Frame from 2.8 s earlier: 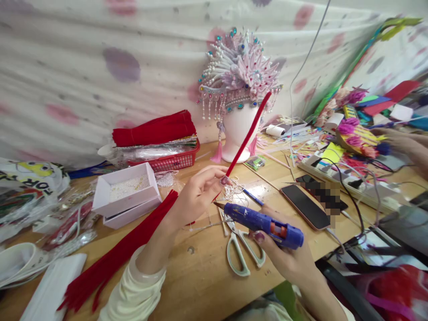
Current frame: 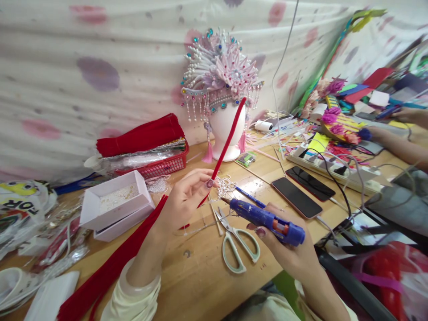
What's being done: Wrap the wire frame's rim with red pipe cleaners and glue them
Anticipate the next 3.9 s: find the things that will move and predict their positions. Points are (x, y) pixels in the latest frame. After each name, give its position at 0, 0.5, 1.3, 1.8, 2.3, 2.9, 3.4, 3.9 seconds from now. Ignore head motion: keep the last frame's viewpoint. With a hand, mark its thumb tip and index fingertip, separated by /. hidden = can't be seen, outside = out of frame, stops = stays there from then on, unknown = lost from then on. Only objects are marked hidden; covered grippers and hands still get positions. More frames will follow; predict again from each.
blue hot glue gun: (270, 222) (265, 222) (267, 221) (273, 220) (276, 219) (287, 207) hidden hidden
wire frame with red pipe cleaner: (214, 177) (214, 176) (214, 176) (214, 176) (214, 176) (213, 175) (218, 183) (213, 204)
left hand: (215, 180)/(220, 189) (214, 181)/(220, 189) (214, 181)/(220, 189) (213, 182)/(221, 189) (213, 182)/(221, 187) (213, 182)/(217, 189) (217, 189)/(223, 192) (208, 175)/(220, 188)
right hand: (253, 224)/(261, 236) (248, 225)/(256, 237) (251, 224)/(261, 237) (255, 222)/(266, 236) (257, 220)/(267, 232) (275, 204)/(279, 213) (248, 189)/(237, 171) (235, 196)/(233, 198)

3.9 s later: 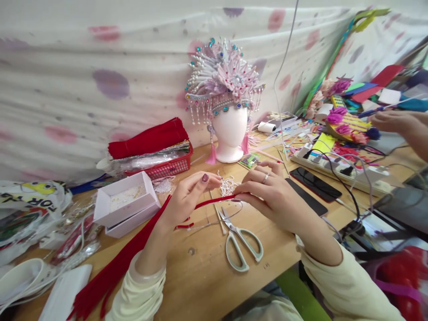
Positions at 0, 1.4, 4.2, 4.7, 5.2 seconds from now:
wire frame with red pipe cleaner: (215, 201) (217, 198) (186, 202) (189, 208) (190, 206)
wooden stick with glue tip: (219, 217) (219, 217) hidden (184, 211) (181, 208)
right hand: (235, 194)/(234, 196) (234, 200)/(231, 200) (209, 208)/(208, 212) (207, 211)/(204, 217) (208, 210)/(206, 216)

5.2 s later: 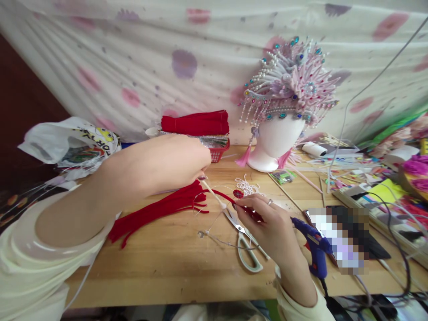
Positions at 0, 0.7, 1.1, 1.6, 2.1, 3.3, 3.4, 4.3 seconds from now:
wire frame with red pipe cleaner: (222, 194) (220, 190) (220, 188) (220, 188) (223, 188) (219, 188) (221, 187) (229, 186)
wooden stick with glue tip: (213, 193) (199, 186) (201, 188) (202, 191) (213, 184) (209, 189) (208, 187) (152, 206)
left hand: (199, 172)/(190, 177) (186, 166)/(179, 176) unknown
right hand: (238, 205)/(235, 209) (240, 203)/(237, 206) (240, 201)/(238, 203) (241, 200)/(239, 201) (240, 200)/(237, 202) (240, 199)/(237, 202) (243, 199)/(240, 201) (257, 198)/(256, 200)

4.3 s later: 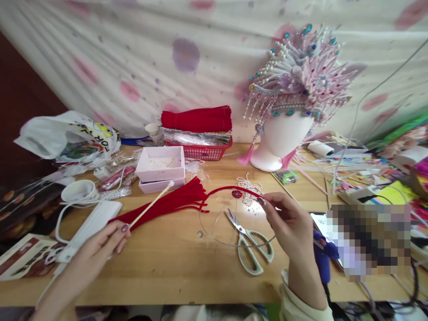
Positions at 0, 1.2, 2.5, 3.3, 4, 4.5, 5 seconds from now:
wire frame with red pipe cleaner: (231, 187) (238, 197) (228, 234) (224, 236) (239, 238) (223, 233) (228, 216)
wooden stick with glue tip: (150, 206) (215, 218) stops
left hand: (134, 226)/(127, 239) (199, 218)/(193, 198) (213, 236)/(222, 234) (219, 250)/(227, 221) (230, 223)/(231, 239) unknown
right hand: (260, 200)/(259, 202) (279, 216)/(277, 217) (253, 232)/(254, 235) (253, 236)/(253, 235) (246, 240)/(248, 241) (248, 237)/(250, 238) (256, 224)/(255, 225)

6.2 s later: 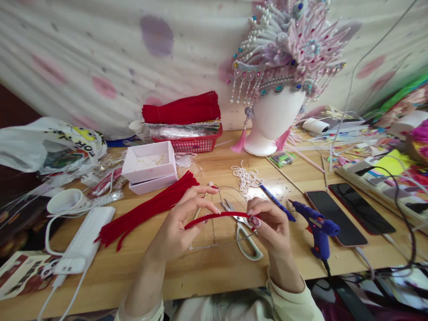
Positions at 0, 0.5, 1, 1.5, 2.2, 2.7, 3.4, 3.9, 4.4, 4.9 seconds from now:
wire frame with red pipe cleaner: (221, 214) (221, 214) (224, 212) (224, 210) (222, 208) (221, 197) (223, 184) (220, 187) (222, 192) (222, 192)
left hand: (203, 220)/(217, 216) (201, 221)/(215, 214) (198, 218)/(223, 213) (198, 216)/(221, 203) (196, 215)/(219, 211) (189, 218)/(186, 215) (139, 224)/(124, 227) (151, 202)/(150, 188) (203, 188)/(209, 187) (194, 180)/(197, 188)
right hand: (253, 218)/(251, 216) (253, 219)/(249, 218) (252, 217)/(248, 216) (252, 216)/(248, 212) (252, 215)/(247, 215) (251, 210)/(248, 207) (251, 204)/(250, 199) (253, 205)/(251, 200) (253, 209)/(251, 203) (253, 210)/(250, 203)

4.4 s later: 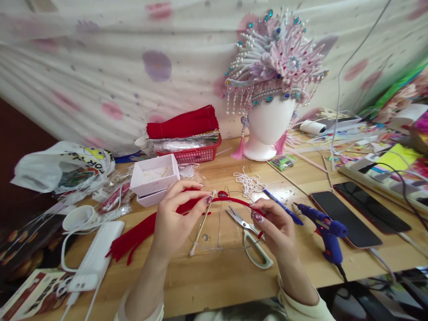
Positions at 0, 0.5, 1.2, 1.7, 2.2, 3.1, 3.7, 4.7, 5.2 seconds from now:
wire frame with red pipe cleaner: (224, 199) (224, 199) (222, 192) (225, 180) (227, 189) (228, 197) (227, 202) (229, 201) (227, 205)
left hand: (206, 196)/(211, 195) (197, 189)/(200, 197) (169, 204)/(156, 187) (194, 208)/(192, 195) (175, 239)/(184, 217) (169, 243)/(171, 208) (168, 243)/(175, 220) (177, 237)/(187, 216) (208, 217)/(209, 199)
right hand: (255, 214)/(253, 208) (256, 214)/(252, 208) (253, 209)/(250, 199) (257, 202)/(255, 195) (258, 211)/(256, 201) (263, 221)/(259, 211) (265, 229)/(261, 219) (261, 226)/(261, 215) (255, 223)/(251, 215)

